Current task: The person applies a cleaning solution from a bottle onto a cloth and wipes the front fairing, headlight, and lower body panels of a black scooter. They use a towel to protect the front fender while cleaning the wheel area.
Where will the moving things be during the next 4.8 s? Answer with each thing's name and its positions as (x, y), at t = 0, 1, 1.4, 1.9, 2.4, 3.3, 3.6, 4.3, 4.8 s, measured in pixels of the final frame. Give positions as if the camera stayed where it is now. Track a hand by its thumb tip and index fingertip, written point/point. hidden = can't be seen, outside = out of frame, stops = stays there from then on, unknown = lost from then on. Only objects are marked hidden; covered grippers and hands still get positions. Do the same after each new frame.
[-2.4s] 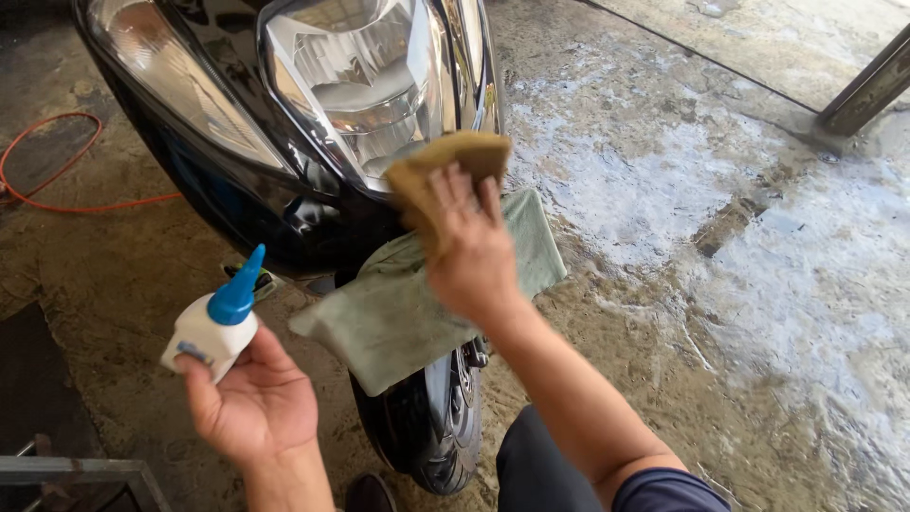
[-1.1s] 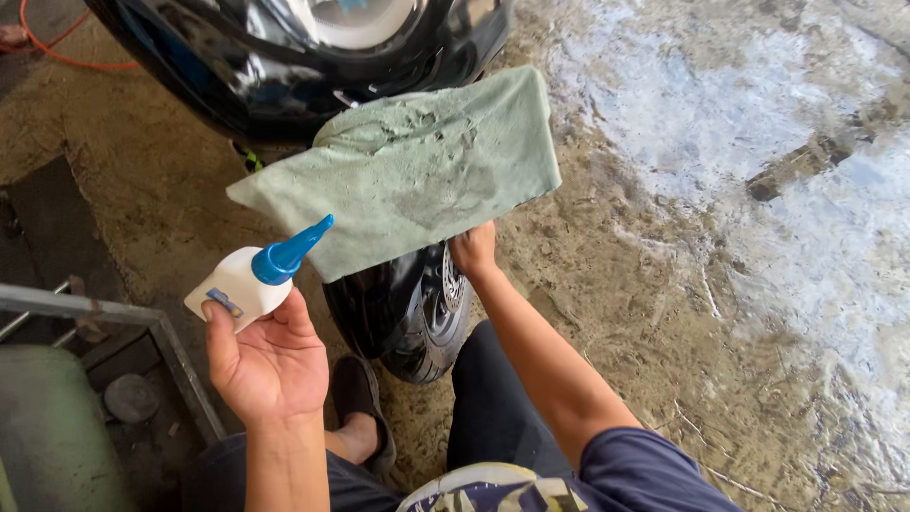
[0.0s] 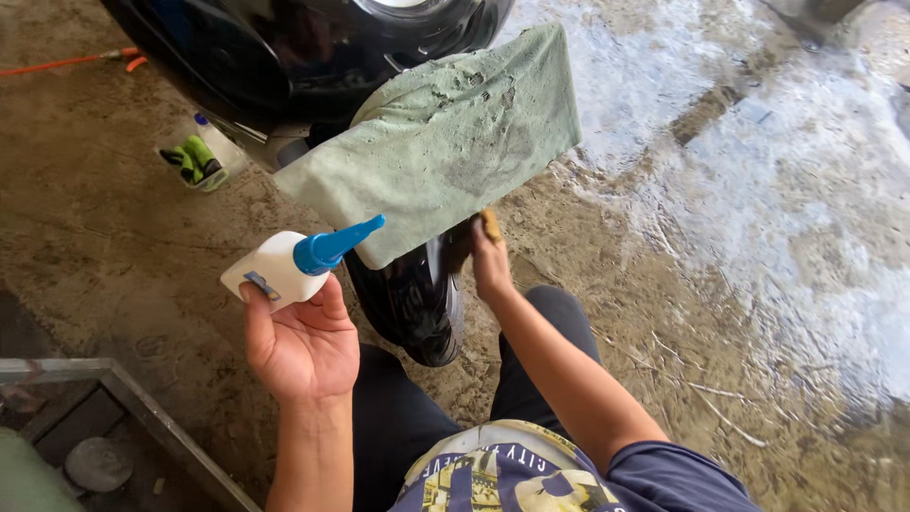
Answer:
white squeeze bottle with blue nozzle: (293, 265) (305, 242) (374, 238) (478, 268) (479, 277) (460, 324) (462, 324) (440, 323) (438, 318)
yellow-brown sponge cloth: (486, 228) (532, 205) (509, 210) (482, 217) (499, 212) (470, 228) (449, 269) (448, 255) (452, 301)
left hand: (240, 289)/(266, 251) (275, 275)/(293, 246) (359, 280)/(367, 248) (465, 297)/(452, 270) (466, 306)/(457, 281) (447, 356)/(438, 331) (438, 355)/(432, 328) (410, 352)/(404, 322) (408, 344)/(404, 316)
right hand: (475, 222)/(466, 223) (509, 212)/(500, 215) (472, 215)/(463, 215) (478, 215)/(477, 227) (493, 193)/(489, 204) (465, 220)/(454, 225) (449, 265)/(443, 270) (458, 276)/(444, 260) (466, 322)/(453, 312)

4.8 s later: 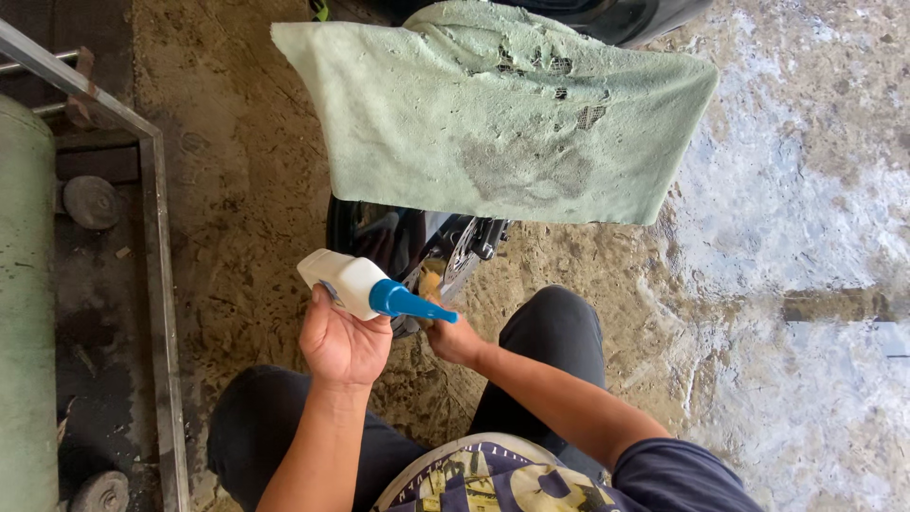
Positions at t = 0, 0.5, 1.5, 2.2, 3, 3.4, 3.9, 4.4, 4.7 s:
white squeeze bottle with blue nozzle: (365, 289) (365, 295) (399, 299) (429, 297) (439, 342) (430, 339) (449, 304) (465, 294) (487, 290)
yellow-brown sponge cloth: (431, 287) (437, 287) (464, 240) (623, 174) hidden hidden hidden hidden hidden
left hand: (316, 290)/(335, 262) (314, 296)/(330, 265) (355, 299)/(379, 264) (386, 292)/(405, 266) (405, 348)/(414, 316) (390, 346)/(399, 314) (404, 295)/(423, 274) (418, 277)/(445, 260) (436, 274)/(460, 254)
right hand: (428, 316)/(425, 298) (442, 296)/(442, 286) (477, 225)/(473, 219) (572, 197)/(580, 182) (506, 203)/(504, 196) (526, 199)/(522, 196) (492, 230)/(493, 218) (513, 196)/(510, 193) (488, 200)/(480, 176)

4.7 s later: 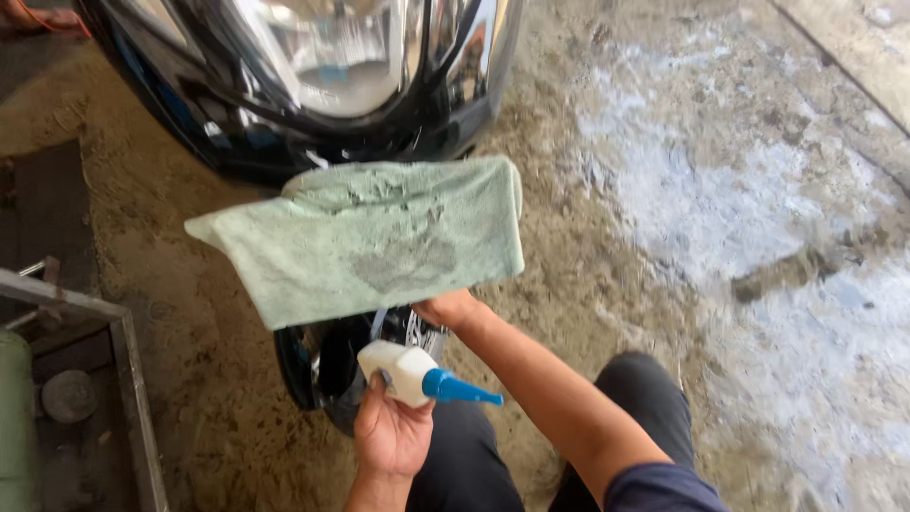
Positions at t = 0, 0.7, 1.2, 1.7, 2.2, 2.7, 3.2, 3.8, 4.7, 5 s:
white squeeze bottle with blue nozzle: (418, 377) (462, 344) (499, 355) (535, 322) (511, 193) (500, 125) (513, 110) (393, 176) (366, 187) (363, 194)
yellow-brown sponge cloth: hidden (424, 191) (422, 195) (436, 223) (546, 135) (563, 28) (556, 33) outside (525, 18) outside
left hand: (369, 377)/(387, 352) (431, 356)/(437, 330) (477, 376)/(467, 345) (512, 339)/(508, 314) (523, 220)/(473, 217) (527, 141)/(451, 150) (530, 136)/(471, 107) (376, 204)/(355, 185) (351, 216)/(342, 191) (344, 223)/(340, 195)
right hand: (412, 296)/(398, 279) (410, 265)/(396, 255) (427, 255)/(419, 250) (474, 291)/(469, 288) (586, 133)/(547, 139) (531, 72)/(525, 78) (535, 66)/(526, 56) (536, 36)/(524, 1) (543, 1)/outside outside

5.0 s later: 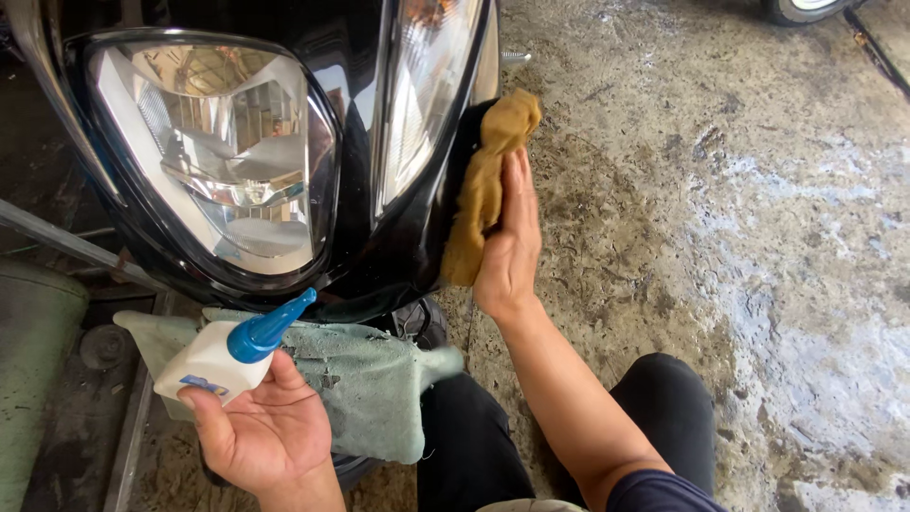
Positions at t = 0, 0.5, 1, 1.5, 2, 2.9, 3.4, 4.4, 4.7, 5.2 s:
white squeeze bottle with blue nozzle: (233, 353) (252, 363) (233, 371) (257, 353) (264, 358) (270, 357) (262, 351) (466, 416) (506, 411) (508, 375)
yellow-brown sponge cloth: (486, 182) (437, 195) (404, 175) (443, 280) (461, 238) (488, 189) (495, 226) (474, 245) (485, 238) (464, 265)
left hand: (180, 394)/(208, 350) (197, 407)/(209, 363) (185, 409)/(210, 369) (210, 398)/(235, 355) (214, 400)/(239, 352) (220, 400)/(246, 353) (227, 397)/(239, 349) (458, 465)/(446, 430) (495, 457)/(474, 423) (497, 418)/(481, 390)
right hand: (505, 223)/(514, 162) (430, 279)/(414, 236) (414, 256)/(406, 191) (403, 314)/(435, 247) (426, 286)/(458, 218) (468, 229)/(496, 165) (495, 241)/(500, 209) (490, 255)/(491, 218) (497, 232)/(486, 227) (469, 242)/(441, 245)

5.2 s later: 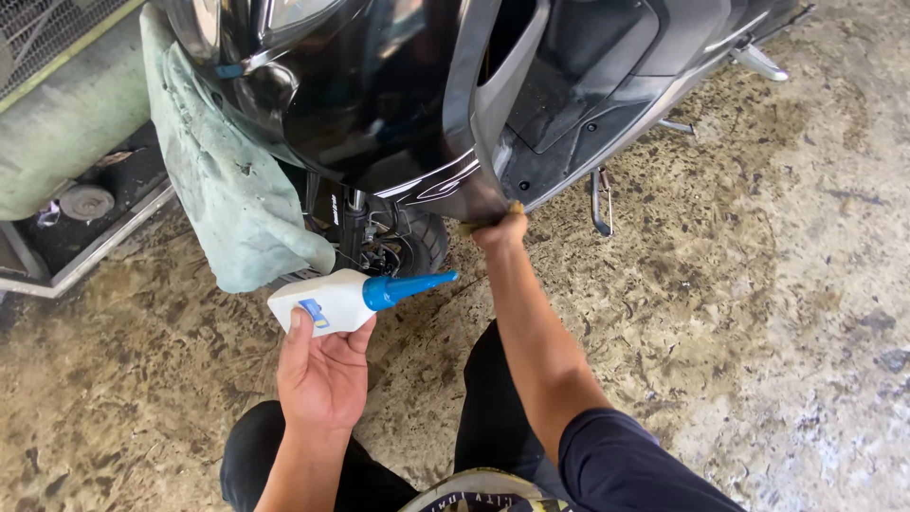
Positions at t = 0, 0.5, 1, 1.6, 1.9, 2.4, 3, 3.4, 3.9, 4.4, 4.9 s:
white squeeze bottle with blue nozzle: (348, 300) (428, 298) (431, 294) (458, 291) (525, 274) (527, 331) (577, 296) (615, 259) (663, 194) (655, 181) (583, 202)
yellow-brown sponge cloth: (493, 218) (465, 277) (437, 281) (439, 277) (450, 278) (483, 253) (516, 235) (545, 212) (569, 207) (566, 217) (445, 250)
left hand: (295, 315)/(315, 288) (397, 302)/(416, 295) (396, 305)/(427, 287) (458, 328)/(446, 294) (452, 297)/(442, 273) (493, 276)/(481, 251) (528, 249)/(513, 229) (558, 215)/(542, 198) (553, 205)/(559, 197) (546, 217)/(552, 202) (419, 245)/(421, 228)
right hand: (516, 202)/(491, 184) (492, 268)/(468, 264) (459, 293)/(464, 257) (447, 296)/(446, 281) (510, 279)/(514, 263) (512, 340)/(518, 310) (632, 294)/(620, 281) (697, 274)/(687, 246) (667, 180)/(669, 173) (663, 163)/(661, 157) (609, 173)/(576, 183)

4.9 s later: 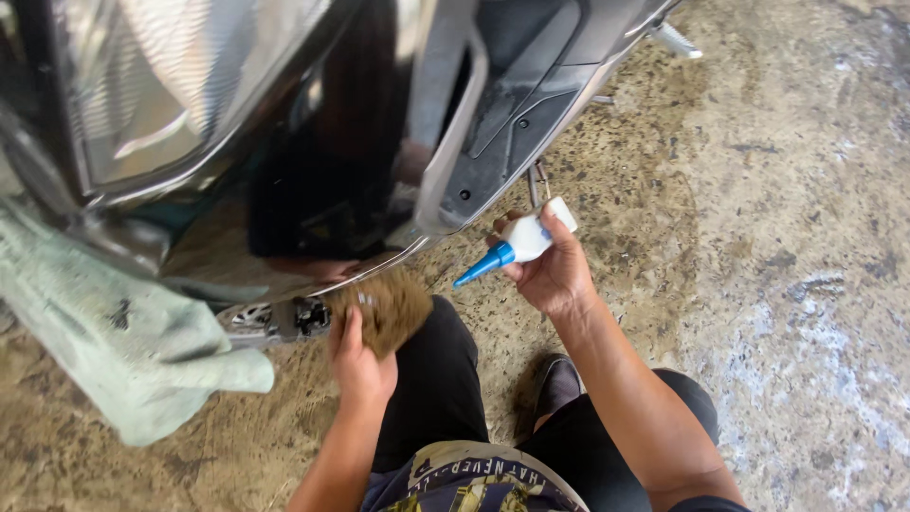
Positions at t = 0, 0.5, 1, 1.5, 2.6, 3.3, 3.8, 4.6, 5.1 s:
white squeeze bottle with blue nozzle: (523, 239) (521, 232) (515, 230) (540, 222) (548, 226) (554, 216) (534, 219) (581, 222) (587, 218)
yellow-brown sponge cloth: (384, 309) (380, 292) hidden hidden (454, 243) (445, 249) (368, 273) (479, 223) (531, 269)
left hand: (354, 311)/(352, 287) (337, 278)/(356, 269) (392, 262)/(383, 240) (418, 236)/(407, 224) (420, 215)/(433, 206) (383, 243)/(403, 237) (461, 262)/(428, 245) (502, 240)/(495, 221) (532, 251)/(511, 196)
right hand: (546, 208)/(514, 217) (546, 202)/(519, 210) (542, 199)/(512, 206) (571, 192)/(536, 197) (581, 197)/(542, 200) (591, 187)/(549, 191) (566, 189)/(528, 192) (625, 199)/(579, 195) (646, 211)/(599, 190)

